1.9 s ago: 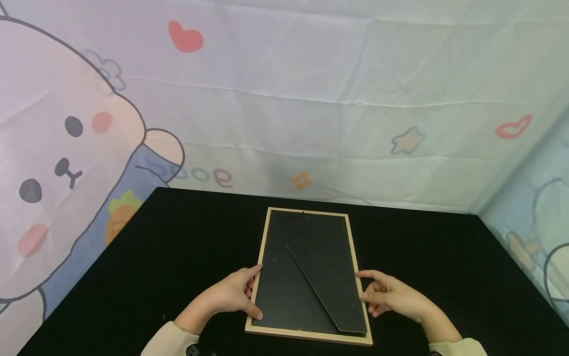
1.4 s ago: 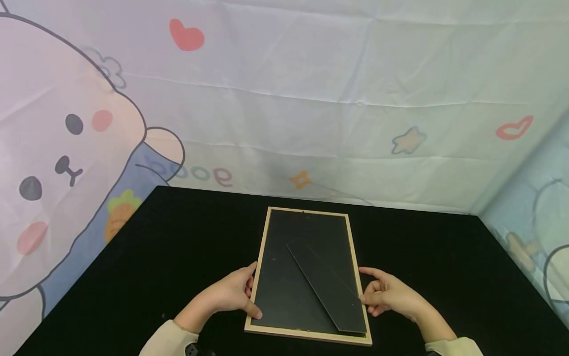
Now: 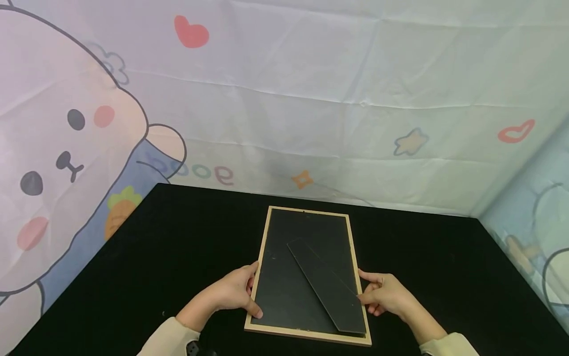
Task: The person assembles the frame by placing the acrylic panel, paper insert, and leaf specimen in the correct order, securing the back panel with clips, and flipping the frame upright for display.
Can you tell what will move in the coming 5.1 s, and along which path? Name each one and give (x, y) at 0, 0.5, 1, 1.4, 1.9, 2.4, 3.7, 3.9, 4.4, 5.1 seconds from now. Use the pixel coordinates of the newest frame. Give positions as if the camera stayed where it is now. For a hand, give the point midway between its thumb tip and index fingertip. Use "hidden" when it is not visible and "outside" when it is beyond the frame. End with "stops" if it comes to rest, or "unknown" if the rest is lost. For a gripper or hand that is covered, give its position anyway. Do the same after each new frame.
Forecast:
left hand: (260, 280) (262, 280) (266, 281) (279, 283) (300, 301) (300, 300) (300, 303) (300, 304) (301, 303) (288, 283)

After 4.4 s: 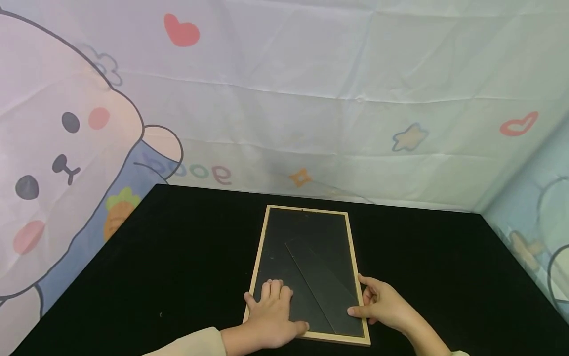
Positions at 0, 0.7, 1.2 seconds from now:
left hand: (298, 303) (286, 282) (257, 255)

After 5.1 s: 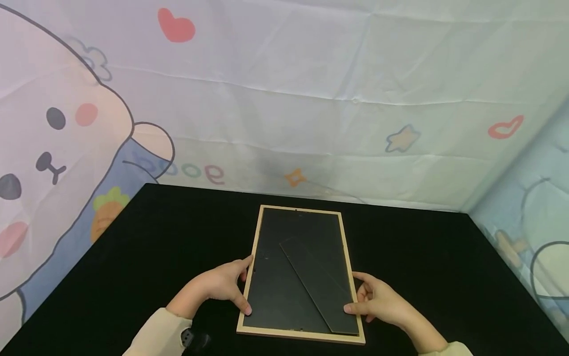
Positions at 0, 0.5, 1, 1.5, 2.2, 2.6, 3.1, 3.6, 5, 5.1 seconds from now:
left hand: (254, 275) (251, 278) (249, 277) (251, 279) (250, 279) (251, 280) (251, 280) (250, 279) (259, 234) (258, 231)
right hand: (343, 281) (341, 263) (339, 239) (338, 239) (336, 241) (335, 241) (335, 242) (335, 242) (338, 252) (338, 252)

